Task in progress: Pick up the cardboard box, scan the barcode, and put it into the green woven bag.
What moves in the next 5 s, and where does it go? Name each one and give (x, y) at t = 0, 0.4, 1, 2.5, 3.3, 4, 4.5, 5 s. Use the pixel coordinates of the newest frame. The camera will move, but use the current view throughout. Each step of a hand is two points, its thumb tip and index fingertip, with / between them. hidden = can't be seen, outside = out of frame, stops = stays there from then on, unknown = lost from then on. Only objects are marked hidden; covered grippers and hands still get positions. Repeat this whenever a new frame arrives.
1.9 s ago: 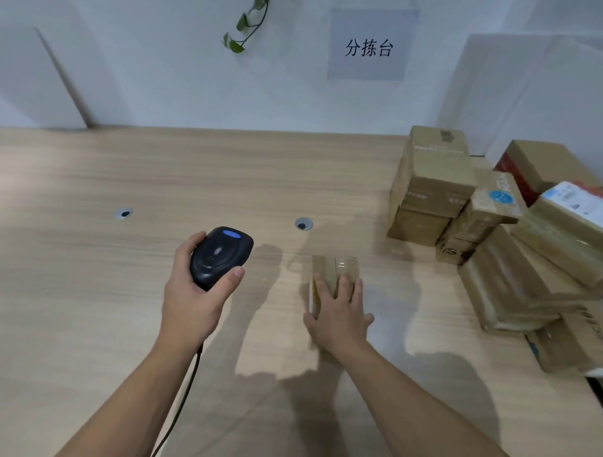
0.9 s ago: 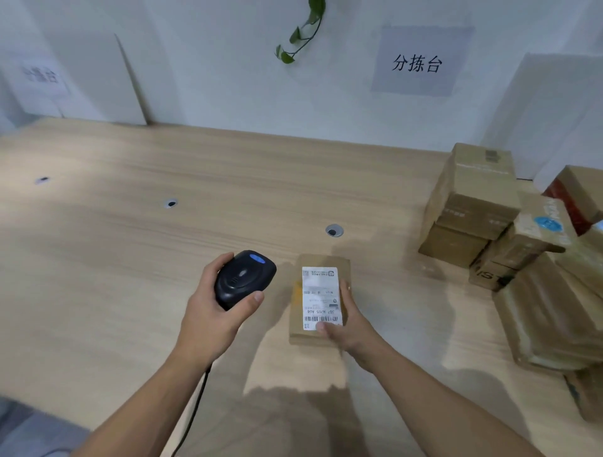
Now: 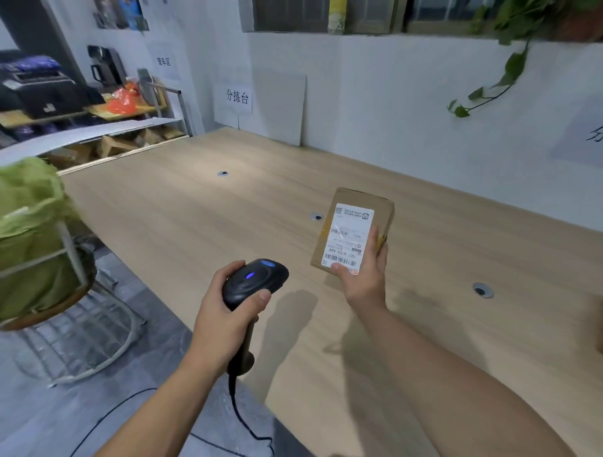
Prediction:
black handheld barcode scanner: (253, 284) (149, 276) outside outside outside outside outside (42, 165)
small cardboard box with yellow tape: (351, 233) (299, 230) (139, 209) (24, 245) (12, 266) (9, 251) outside outside
left hand: (266, 297)/(248, 264) (174, 287)/(141, 256) outside outside outside outside outside (45, 174)/(43, 151)
right hand: (334, 264)/(374, 224) (266, 262)/(301, 222) (105, 217)/(129, 175) outside outside outside (25, 191)/(36, 173) (172, 205)/(194, 191)

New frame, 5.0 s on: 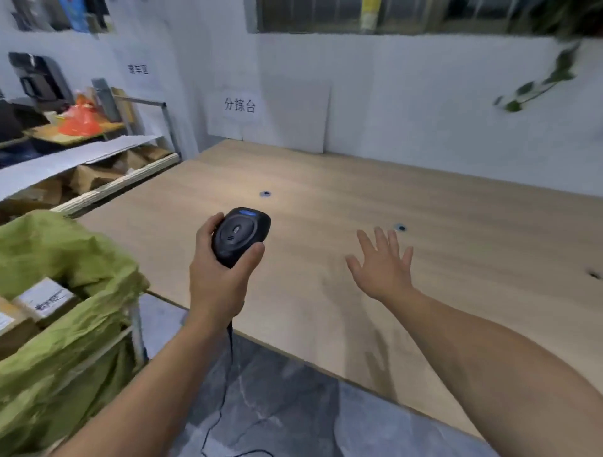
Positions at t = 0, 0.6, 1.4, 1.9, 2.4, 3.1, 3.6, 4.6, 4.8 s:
black handheld barcode scanner: (240, 236) outside outside outside outside outside outside outside outside
left hand: (260, 248)/(227, 214) outside/(585, 232) outside outside outside outside outside outside outside
right hand: (350, 252)/(361, 229) outside outside outside outside outside outside outside outside

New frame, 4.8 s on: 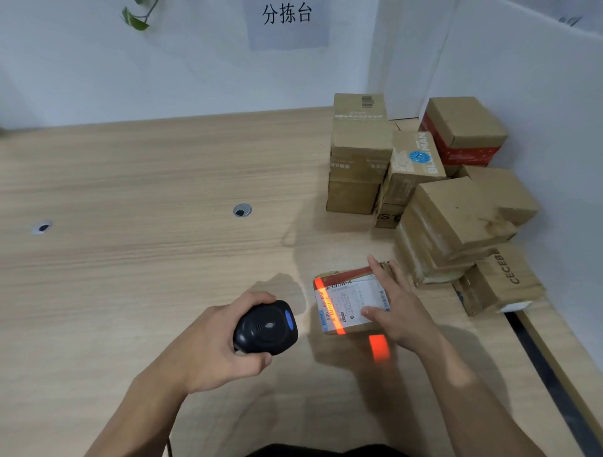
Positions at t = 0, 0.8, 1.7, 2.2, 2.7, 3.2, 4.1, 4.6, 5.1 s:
black handheld barcode scanner: (266, 328) (187, 358) hidden hidden hidden hidden hidden hidden hidden
small cardboard box with red stripe: (354, 300) (300, 300) outside outside outside outside outside outside outside
left hand: (267, 360)/(280, 302) (200, 394)/(193, 328) unknown
right hand: (364, 310)/(368, 254) (304, 313)/(321, 258) outside outside outside unknown

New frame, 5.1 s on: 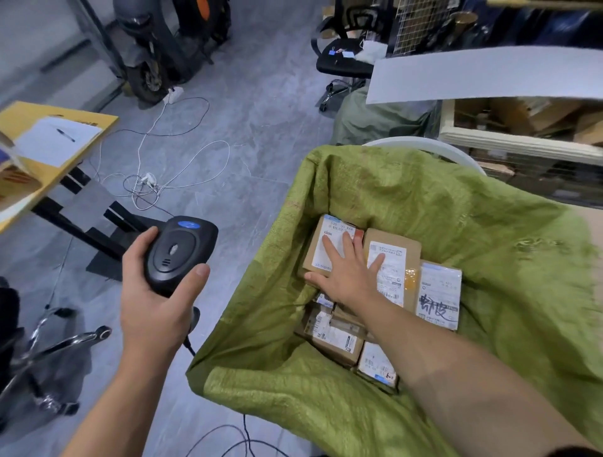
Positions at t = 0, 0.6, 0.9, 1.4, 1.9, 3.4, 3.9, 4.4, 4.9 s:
black handheld barcode scanner: (181, 253) (173, 370) outside hidden hidden hidden hidden hidden hidden
left hand: (215, 269)/(167, 236) (202, 417)/(165, 324) outside unknown
right hand: (306, 269)/(327, 234) (405, 340)/(438, 307) outside unknown

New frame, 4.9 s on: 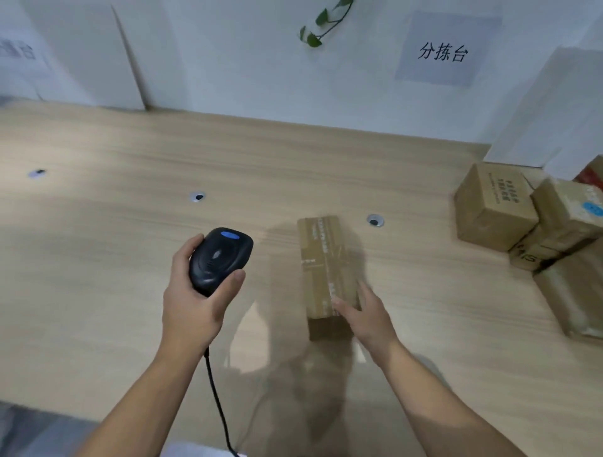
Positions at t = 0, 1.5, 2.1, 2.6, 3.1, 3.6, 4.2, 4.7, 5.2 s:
black handheld barcode scanner: (220, 259) (214, 264) (211, 285) (246, 288) (248, 273) (110, 337) hidden hidden hidden
long cardboard box with handwritten label: (327, 275) (307, 247) (308, 227) (323, 227) (312, 200) (236, 222) outside outside outside
left hand: (240, 275)/(205, 237) (229, 286)/(205, 244) (224, 320)/(212, 255) (261, 325)/(247, 256) (269, 289)/(234, 247) (141, 347)/(84, 309) unknown
right hand: (331, 296)/(342, 280) (317, 280)/(334, 229) (333, 258)/(332, 202) (359, 256)/(351, 203) (332, 242)/(357, 194) (254, 263)/(269, 213) outside outside outside

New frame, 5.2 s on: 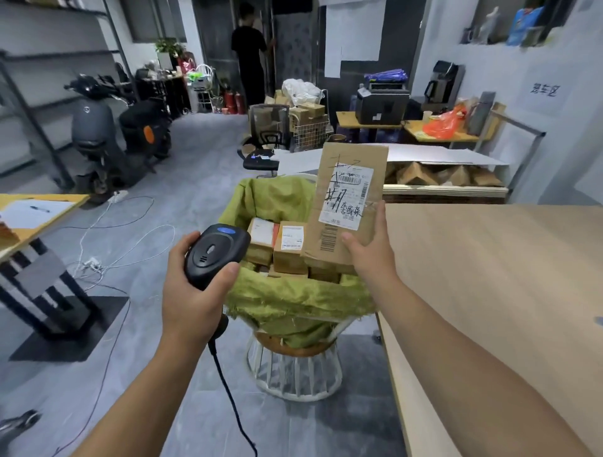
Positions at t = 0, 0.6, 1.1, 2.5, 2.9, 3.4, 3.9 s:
black handheld barcode scanner: (216, 254) (232, 200) (210, 213) (220, 230) (215, 235) (198, 237) (192, 238)
long cardboard box with handwritten label: (345, 206) (320, 211) (274, 265) (271, 270) (272, 271) (273, 272) (277, 273)
left hand: (233, 268)/(202, 232) (247, 204)/(220, 189) (225, 216)/(198, 203) (233, 232)/(208, 221) (226, 236)/(202, 225) (209, 239)/(184, 226) (204, 239)/(178, 229)
right hand: (344, 231)/(384, 197) (324, 226)/(342, 202) (294, 270)/(279, 243) (285, 295)/(275, 260) (286, 294)/(276, 260) (283, 293)/(272, 261) (271, 295)/(259, 267)

